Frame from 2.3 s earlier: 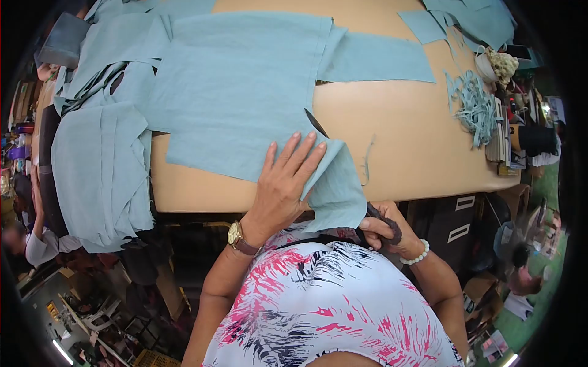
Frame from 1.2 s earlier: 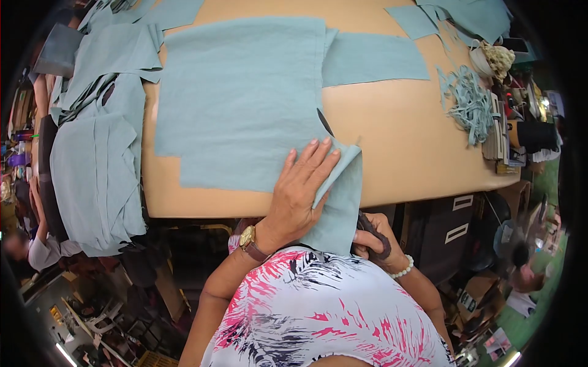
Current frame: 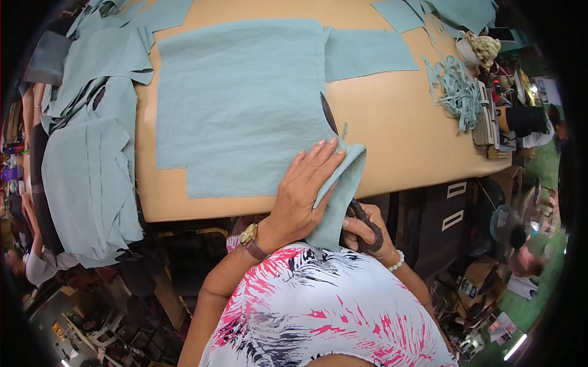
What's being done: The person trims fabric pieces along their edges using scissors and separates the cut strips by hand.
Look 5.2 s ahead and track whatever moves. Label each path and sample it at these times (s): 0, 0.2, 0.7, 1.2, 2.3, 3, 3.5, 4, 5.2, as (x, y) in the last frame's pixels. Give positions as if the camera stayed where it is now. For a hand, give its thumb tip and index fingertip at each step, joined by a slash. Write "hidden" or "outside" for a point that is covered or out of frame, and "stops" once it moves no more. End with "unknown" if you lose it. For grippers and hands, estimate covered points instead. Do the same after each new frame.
large light blue fabric piece: (249, 113) (250, 115) (249, 117) (246, 119) hidden (256, 110) (263, 128) (250, 119) (251, 112)
large black tailor scissors: (356, 207) (353, 209) (354, 208) (337, 135) (332, 137) (334, 171) (349, 187) (340, 178) (351, 163)
right hand: (341, 219)/(339, 226) (336, 220)/(335, 227) (335, 210)/(330, 215) (339, 204)/(333, 208) (331, 205)/(327, 209) (336, 209)/(342, 219) (358, 224)/(365, 229) (354, 214)/(365, 221) (362, 199)/(368, 206)

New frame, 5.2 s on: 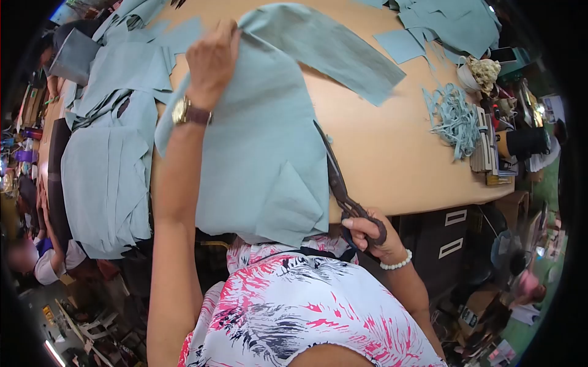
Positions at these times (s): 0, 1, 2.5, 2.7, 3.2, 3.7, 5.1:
large light blue fabric piece: (257, 138) (261, 150) (232, 146) stops
large black tailor scissors: (339, 188) (339, 211) (328, 191) (329, 193) (333, 196) (333, 193) (330, 180)
left hand: (239, 34)/(234, 29) (308, 52)/(321, 27) (309, 197)/(290, 149) (309, 197)/(290, 150) (316, 202)/(295, 168) (321, 203)/(311, 202) (313, 206)/(310, 203)
right hand: (347, 221)/(352, 227) (350, 246)/(358, 251) (351, 222)/(353, 234) (351, 224)/(355, 235) (348, 229)/(353, 238) (354, 227)/(358, 234) (339, 210)/(350, 217)

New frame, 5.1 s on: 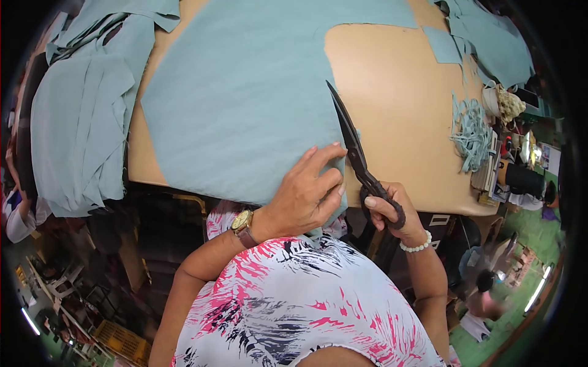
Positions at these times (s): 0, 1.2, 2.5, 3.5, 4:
large light blue fabric piece: (250, 99) (253, 85) (257, 105) (257, 115) hidden
large black tailor scissors: (358, 161) (355, 138) (342, 120) (331, 122) (328, 114)
left hand: (338, 189)/(335, 184) (338, 190)/(333, 189) (278, 81)/(258, 31) (279, 83)/(254, 37) unknown
right hand: (365, 198)/(370, 207) (358, 176)/(364, 186) (340, 156)/(357, 171) (328, 151)/(340, 167) (326, 140)/(336, 152)

